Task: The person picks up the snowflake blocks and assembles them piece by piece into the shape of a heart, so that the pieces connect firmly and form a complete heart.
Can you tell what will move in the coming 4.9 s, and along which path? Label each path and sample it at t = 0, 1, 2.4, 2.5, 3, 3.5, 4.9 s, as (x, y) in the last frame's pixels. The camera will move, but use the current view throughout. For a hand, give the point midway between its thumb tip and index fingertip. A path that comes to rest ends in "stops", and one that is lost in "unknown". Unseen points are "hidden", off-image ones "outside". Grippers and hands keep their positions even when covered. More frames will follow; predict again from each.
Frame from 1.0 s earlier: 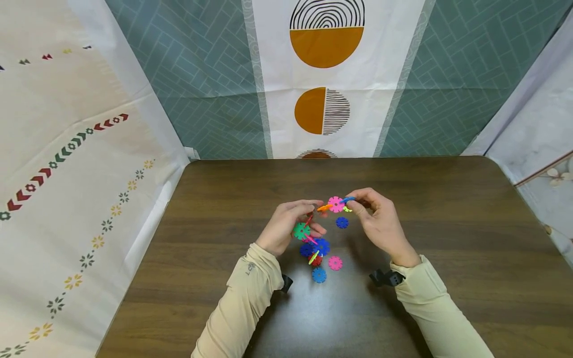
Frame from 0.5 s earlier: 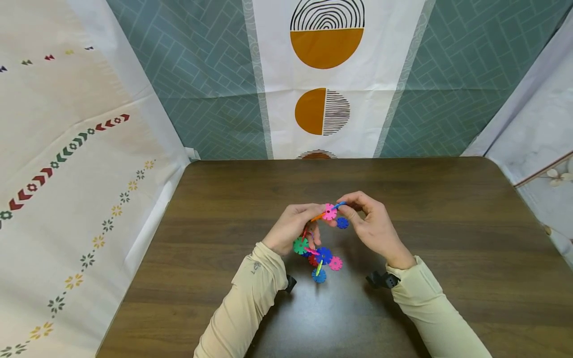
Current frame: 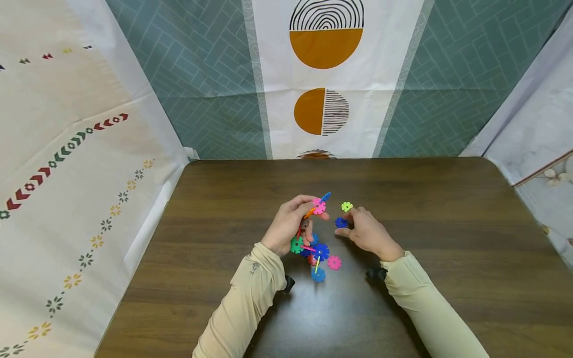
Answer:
multicolored snowflake block chain: (303, 232) (302, 234) (303, 235) (303, 234) (303, 236) (303, 236) (315, 160)
dark blue snowflake block: (341, 223) (347, 222) (340, 194) (339, 196) (337, 199) (337, 199) (355, 190)
left hand: (317, 203) (315, 204) (320, 204) (320, 204) (321, 205) (322, 205) (296, 195)
right hand: (338, 225) (343, 228) (336, 190) (336, 191) (332, 194) (332, 195) (354, 187)

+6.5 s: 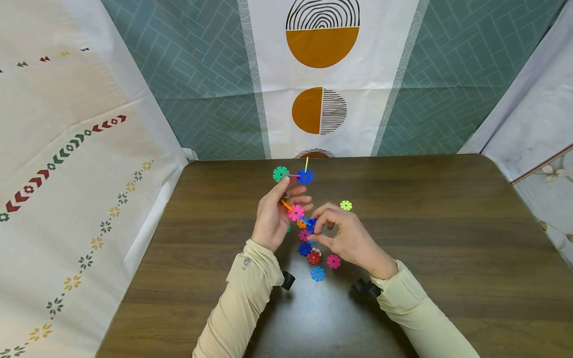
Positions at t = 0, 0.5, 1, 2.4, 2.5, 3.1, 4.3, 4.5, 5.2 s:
dark blue snowflake block: (313, 226) (297, 244) (296, 246) (302, 247) (302, 247) (301, 247) (299, 246) (296, 245) (302, 249)
yellow snowflake block: (346, 206) (346, 206) (346, 206) (327, 177) (326, 179) (324, 183) (320, 182) (314, 179) (306, 172)
pink snowflake block: (333, 262) (333, 262) (333, 262) (333, 262) (333, 262) (333, 262) (333, 262) (333, 262) (332, 250)
left hand: (290, 180) (287, 186) (293, 191) (301, 197) (301, 198) (300, 196) (296, 196) (291, 195) (285, 191)
right hand: (311, 239) (343, 208) (345, 207) (325, 172) (324, 173) (320, 178) (327, 178) (321, 207) (327, 253)

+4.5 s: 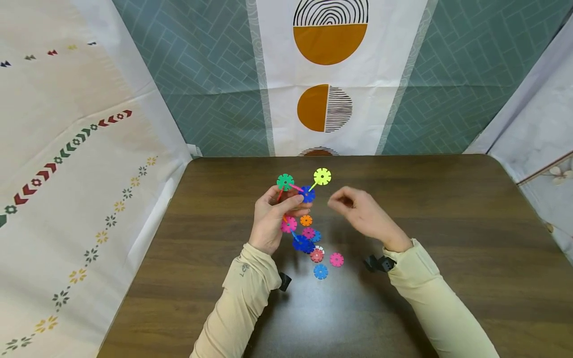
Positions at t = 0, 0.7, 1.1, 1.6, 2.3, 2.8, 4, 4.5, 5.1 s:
multicolored snowflake block chain: (286, 200) (290, 202) (290, 209) (297, 213) (300, 217) (301, 218) (297, 220) stops
dark blue snowflake block: (301, 243) (307, 247) (318, 257) (327, 260) (325, 266) (323, 268) (316, 269) (316, 269) (323, 271)
yellow snowflake block: (322, 176) (314, 169) (309, 171) (319, 178) (322, 182) (322, 183) (325, 187) (325, 187) (316, 184)
pink snowflake block: (337, 260) (337, 248) (333, 206) (338, 181) (338, 180) (338, 182) (340, 190) (340, 191) (330, 184)
left hand: (297, 192) (291, 188) (293, 184) (301, 187) (307, 188) (308, 189) (309, 191) (310, 195) (305, 191)
right hand: (326, 205) (331, 252) (332, 208) (335, 184) (334, 184) (334, 187) (334, 196) (333, 196) (318, 227)

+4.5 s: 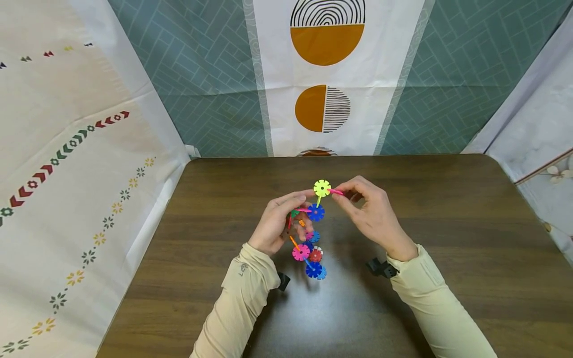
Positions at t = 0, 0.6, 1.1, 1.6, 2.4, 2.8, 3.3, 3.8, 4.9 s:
dark blue snowflake block: (313, 270) (321, 272) (322, 262) (327, 264) (324, 271) (323, 271) (319, 275) (322, 278) (323, 278)
yellow snowflake block: (322, 188) (313, 184) (306, 183) (298, 185) (298, 188) (297, 189) (294, 190) (299, 193) (303, 192)
pink snowflake block: (337, 192) (327, 185) (319, 181) (311, 181) (311, 184) (310, 184) (307, 185) (313, 188) (315, 188)
pink snowflake block: (309, 235) (309, 235) (309, 235) (309, 233) (310, 229) (310, 227) (325, 193) (325, 184) (326, 186)
left hand: (308, 195) (302, 191) (300, 193) (298, 194) (298, 191) (297, 192) (295, 193) (300, 194) (304, 196)
right hand: (331, 197) (316, 227) (305, 237) (303, 234) (300, 227) (302, 233) (321, 194) (323, 183) (325, 184)

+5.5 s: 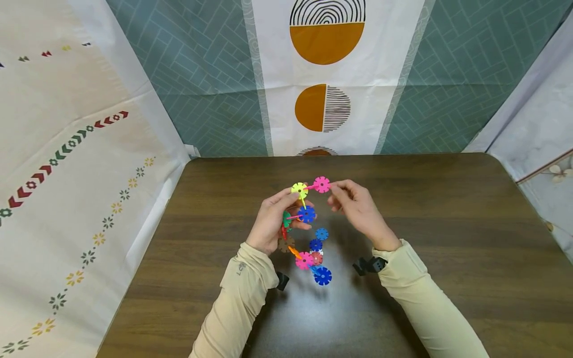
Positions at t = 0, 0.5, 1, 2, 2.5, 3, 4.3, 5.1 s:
dark blue snowflake block: (322, 276) (319, 273) (318, 272) (317, 273) (319, 277) (322, 280) (310, 284) (308, 283)
pink snowflake block: (321, 184) (320, 183) (317, 183) (314, 182) (316, 184) (318, 188) (324, 196) (322, 196)
light blue snowflake block: (321, 235) (321, 235) (322, 232) (332, 190) (332, 189) (333, 193) (332, 204) (336, 205)
right hand: (326, 190) (318, 237) (318, 233) (331, 192) (330, 192) (329, 197) (331, 200) (310, 248)

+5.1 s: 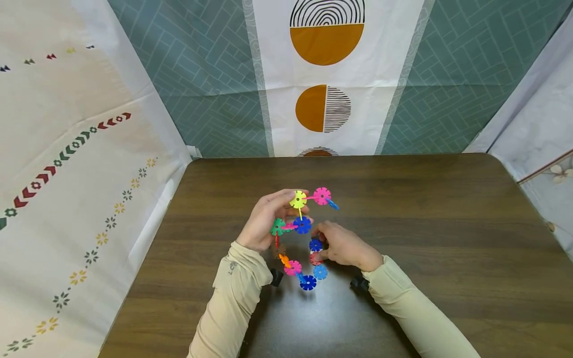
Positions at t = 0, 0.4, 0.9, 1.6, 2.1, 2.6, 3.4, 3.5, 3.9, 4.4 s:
multicolored snowflake block chain: (284, 229) (283, 229) (280, 229) (281, 231) (283, 231) (284, 235) (285, 238) (286, 236) (288, 210) (311, 171)
dark blue snowflake block: (308, 282) (311, 279) (318, 273) (323, 272) (326, 275) (327, 278) (326, 283) (329, 278) (317, 240) (319, 200)
yellow snowflake block: (298, 199) (295, 197) (288, 196) (286, 198) (287, 199) (290, 204) (293, 208) (293, 206) (299, 182) (315, 151)
pink snowflake block: (310, 198) (307, 194) (298, 191) (296, 192) (297, 192) (298, 196) (301, 200) (302, 198) (313, 181) (323, 160)
pink snowflake block: (321, 196) (318, 192) (308, 186) (306, 186) (305, 187) (307, 189) (310, 193) (311, 191) (325, 179) (333, 169)
light blue snowflake block: (333, 205) (329, 199) (322, 192) (318, 191) (319, 191) (320, 191) (324, 196) (325, 196) (335, 188) (335, 182)
red snowflake block: (315, 258) (316, 250) (323, 241) (333, 197) (331, 195) (332, 194) (333, 199) (334, 199) (341, 195) (338, 191)
left hand: (299, 194) (296, 192) (292, 192) (293, 190) (293, 190) (297, 190) (303, 194) (302, 191) (284, 183) (280, 187)
right hand: (311, 248) (311, 246) (316, 243) (331, 196) (329, 193) (329, 193) (330, 197) (331, 198) (340, 195) (336, 195)

